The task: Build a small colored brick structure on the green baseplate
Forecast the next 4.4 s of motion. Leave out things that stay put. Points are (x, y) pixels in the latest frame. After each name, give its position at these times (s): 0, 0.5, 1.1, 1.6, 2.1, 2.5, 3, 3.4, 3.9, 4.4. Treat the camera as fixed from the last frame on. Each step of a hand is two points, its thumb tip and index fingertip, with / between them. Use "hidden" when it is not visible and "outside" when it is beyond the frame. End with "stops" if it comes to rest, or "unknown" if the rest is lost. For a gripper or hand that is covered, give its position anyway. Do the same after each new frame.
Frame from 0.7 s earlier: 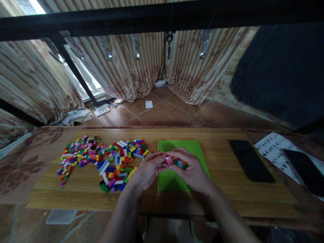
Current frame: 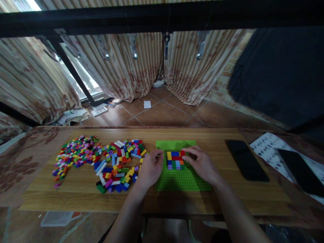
left hand: (163, 156)/(166, 154) (164, 158)/(167, 154) (164, 159)/(168, 156) (164, 160)/(168, 156) (163, 160)/(169, 156) (154, 151)/(159, 147) (123, 143)/(122, 140) (123, 145)/(122, 142) (123, 145)/(122, 142) (126, 145)/(124, 142)
right hand: (183, 156)/(181, 151) (180, 157)/(179, 153) (180, 157)/(179, 153) (182, 158)/(179, 151) (188, 151)/(185, 149) (190, 148)/(187, 147) (156, 170)/(151, 171) (150, 174)/(145, 173) stops

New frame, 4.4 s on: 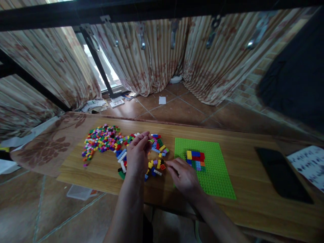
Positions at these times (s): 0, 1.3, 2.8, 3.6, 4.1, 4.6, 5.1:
small red brick: (202, 155) hidden (194, 153) (167, 161) stops
dark green brick: (160, 142) (160, 142) (160, 142) (160, 142) (160, 142) (160, 139) (192, 155)
left hand: (151, 137)/(148, 133) (191, 164)/(195, 154) (177, 149)/(182, 141) (144, 143)/(145, 141) (161, 144)/(162, 137) (162, 142)/(164, 135) (191, 155)/(193, 147)
right hand: (169, 167)/(164, 166) (201, 156)/(197, 154) (193, 158)/(191, 150) (166, 166)/(164, 159) (171, 169)/(166, 168) (182, 165)/(176, 162) (193, 160)/(192, 152)

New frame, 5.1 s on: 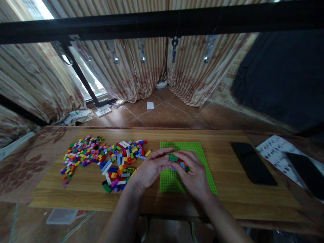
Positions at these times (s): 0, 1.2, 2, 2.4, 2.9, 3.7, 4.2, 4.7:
dark green brick: (173, 158) (180, 159) stops
left hand: (171, 158)/(174, 151) (171, 156)/(173, 151) (175, 156)/(171, 150) (175, 156)/(172, 151) (172, 155)/(172, 151) (170, 156)/(173, 150) (161, 153)/(166, 149) (139, 158)/(147, 154)
right hand: (175, 163)/(173, 155) (190, 155)/(187, 152) (184, 156)/(186, 150) (183, 156)/(185, 149) (190, 152)/(188, 149) (183, 160)/(177, 153) (181, 160)/(175, 154) (186, 155)/(180, 149)

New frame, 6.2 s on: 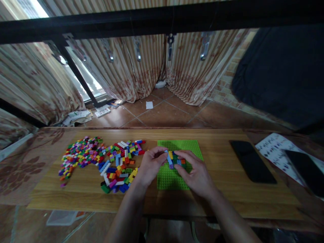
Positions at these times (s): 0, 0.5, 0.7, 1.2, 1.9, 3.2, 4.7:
narrow light blue brick: (169, 159) (175, 165) (179, 164) (186, 155) (175, 156) (137, 162) (137, 162)
left hand: (170, 154)/(169, 152) (176, 161)/(177, 155) (177, 160)/(179, 154) (168, 155)/(170, 151) (179, 158)/(180, 158) (119, 146)/(121, 140) (124, 151)/(126, 150)
right hand: (178, 165)/(174, 153) (174, 172)/(172, 157) (178, 170)/(175, 157) (185, 160)/(185, 149) (175, 167)/(174, 153) (179, 161)/(176, 157) (182, 162)/(178, 158)

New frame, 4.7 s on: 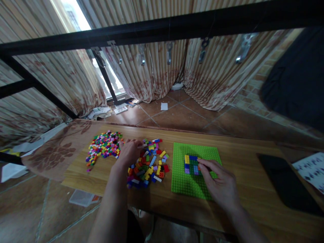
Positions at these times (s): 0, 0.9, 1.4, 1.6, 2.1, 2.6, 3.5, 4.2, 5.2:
long white brick: hidden (157, 141) (202, 162) (206, 167) (203, 167) (203, 166) (165, 172) (154, 166) hidden
long white brick: hidden (155, 143) (198, 165) (202, 168) (200, 163) (181, 154) hidden (150, 161) (150, 161)
left hand: (142, 147)/(143, 147) (159, 148)/(159, 144) (200, 164)/(199, 161) (206, 166)/(206, 164) (208, 168)/(209, 166) (188, 159)/(188, 158) (150, 152)/(151, 146) (105, 143)/(103, 141) (105, 144)/(103, 142)
right hand: (201, 167)/(197, 162) (204, 166)/(200, 160) (196, 179)/(204, 153) (199, 176)/(202, 157) (198, 175)/(199, 159) (199, 173)/(200, 158) (161, 180)/(164, 164) (155, 185)/(151, 178) (147, 181)/(140, 170)

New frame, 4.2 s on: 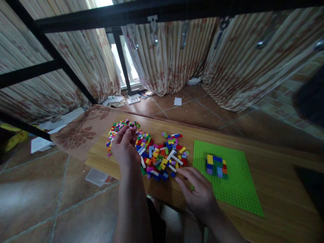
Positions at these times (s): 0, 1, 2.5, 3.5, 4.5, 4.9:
small light green brick: hidden hidden (188, 152) (178, 153) (185, 156) hidden
left hand: (132, 130)/(129, 128) (132, 131)/(129, 129) (185, 153)/(185, 154) (181, 150)/(180, 148) (185, 158)/(188, 154) (171, 157)/(176, 154)
right hand: (178, 179)/(174, 172) (167, 174)/(160, 162) (187, 156)/(185, 149) (181, 160)/(178, 151) (186, 155)/(185, 156) (180, 158)/(178, 155)

